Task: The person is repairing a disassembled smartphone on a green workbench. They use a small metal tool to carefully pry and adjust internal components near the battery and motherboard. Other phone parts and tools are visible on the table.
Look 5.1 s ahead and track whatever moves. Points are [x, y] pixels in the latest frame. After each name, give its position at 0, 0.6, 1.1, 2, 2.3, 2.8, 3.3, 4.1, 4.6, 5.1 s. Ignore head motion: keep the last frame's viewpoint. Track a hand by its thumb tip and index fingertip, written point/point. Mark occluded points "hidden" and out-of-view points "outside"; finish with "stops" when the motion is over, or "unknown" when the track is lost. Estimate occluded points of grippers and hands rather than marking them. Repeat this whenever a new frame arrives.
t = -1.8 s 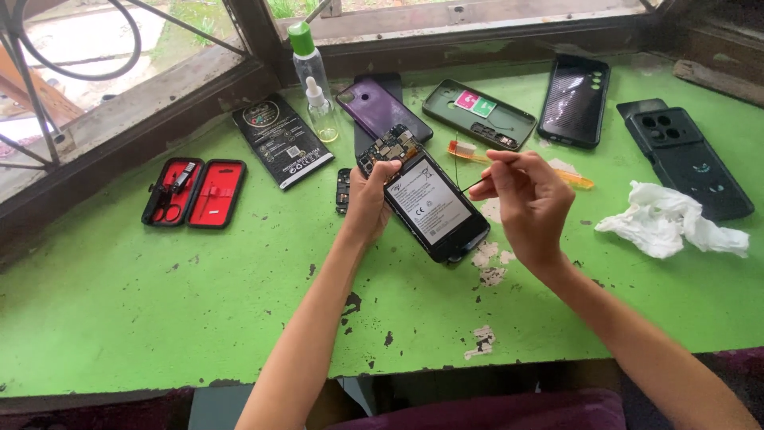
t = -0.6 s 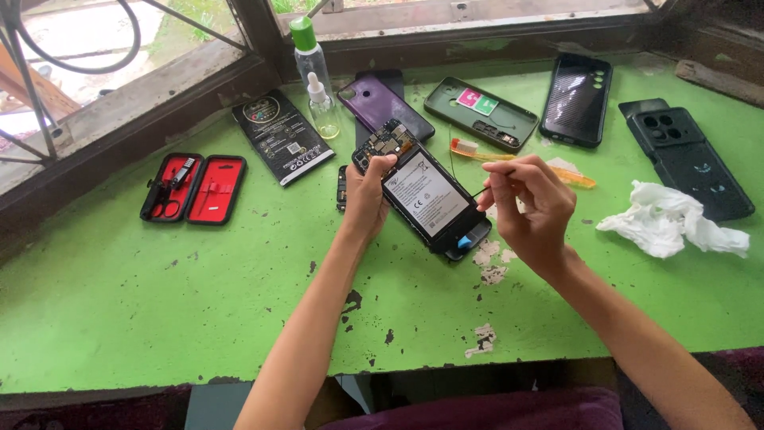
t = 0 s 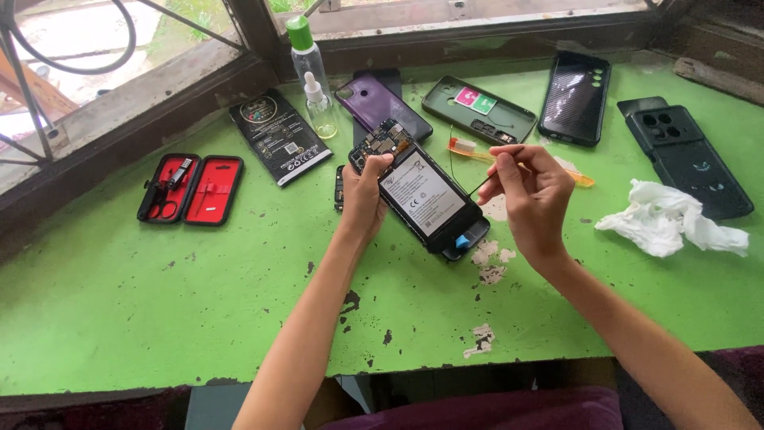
disassembled smartphone with exposed battery: [417, 186] [415, 185] [414, 185] [415, 186] [413, 185] [411, 186] [413, 186] [426, 197] [426, 204] [426, 209]
thin metal pry tool: [487, 180] [483, 180] [482, 184] [480, 183] [479, 183] [476, 180] [481, 180] [399, 175] stops
left hand: [393, 160]/[391, 167] [388, 163]/[387, 169] [391, 162]/[389, 169] [384, 163]/[383, 171] [387, 160]/[385, 169] [385, 163]/[384, 170] [385, 162]/[383, 171] [406, 162]/[407, 165] [405, 167]/[404, 174] [406, 167]/[404, 175]
right hand: [503, 159]/[493, 157] [497, 159]/[489, 158] [493, 166]/[486, 164] [494, 157]/[485, 159] [489, 166]/[482, 169] [485, 168]/[477, 166] [494, 154]/[487, 155] [408, 166]/[402, 157] [399, 160]/[389, 153] [394, 168]/[383, 162]

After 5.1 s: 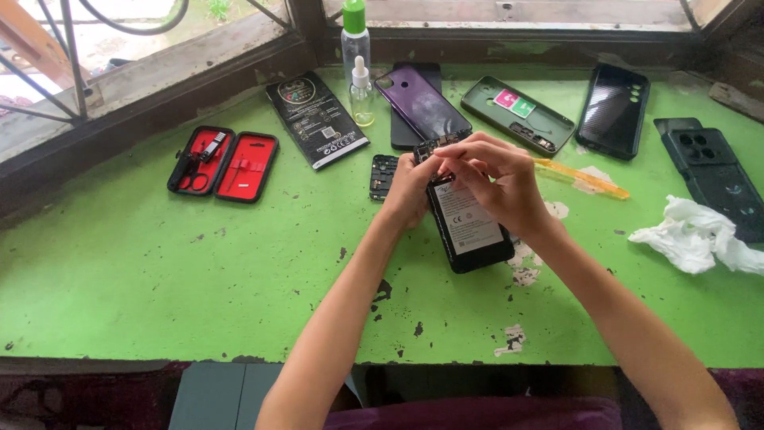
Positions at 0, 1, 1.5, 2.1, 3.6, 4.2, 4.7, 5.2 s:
disassembled smartphone with exposed battery: [462, 204] [463, 209] [444, 176] [442, 162] [439, 149] [440, 148] [441, 150] [446, 150]
thin metal pry tool: [446, 165] [443, 169] [442, 166] [446, 171] [421, 182] [447, 177] [448, 177] [439, 182]
left hand: [446, 160]/[443, 169] [446, 160]/[447, 168] [434, 148]/[432, 155] [420, 150]/[418, 160] [410, 139]/[413, 149] [410, 136]/[416, 146] [414, 137]/[419, 149] [418, 139]/[422, 152]
right hand: [447, 159]/[436, 151] [451, 148]/[440, 146] [454, 157]/[449, 144] [456, 164]/[451, 151] [432, 211]/[419, 212] [459, 179]/[453, 175] [459, 170]/[453, 166] [449, 192]/[441, 189]

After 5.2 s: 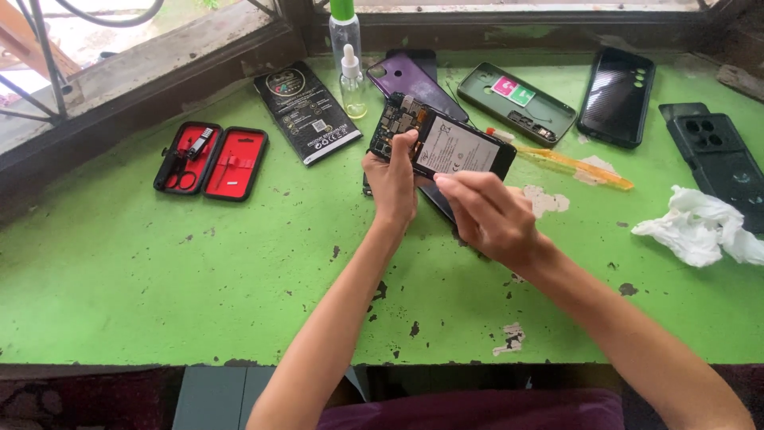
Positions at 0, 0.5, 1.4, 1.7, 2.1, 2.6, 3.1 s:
disassembled smartphone with exposed battery: [443, 143] [437, 140] [436, 142] [435, 141] [430, 141] stops
thin metal pry tool: [434, 178] [428, 176] [447, 172] [434, 175] [425, 180] [435, 171] [447, 167]
left hand: [413, 132]/[418, 145] [406, 130]/[412, 140] [406, 129]/[412, 138] [404, 131]/[412, 140] [398, 127]/[407, 137] stops
right hand: [445, 189]/[436, 186] [450, 193]/[438, 186] [456, 166]/[453, 160] [448, 188]/[436, 186] [436, 207]/[424, 208] [454, 181]/[443, 176] [461, 155]/[455, 151]

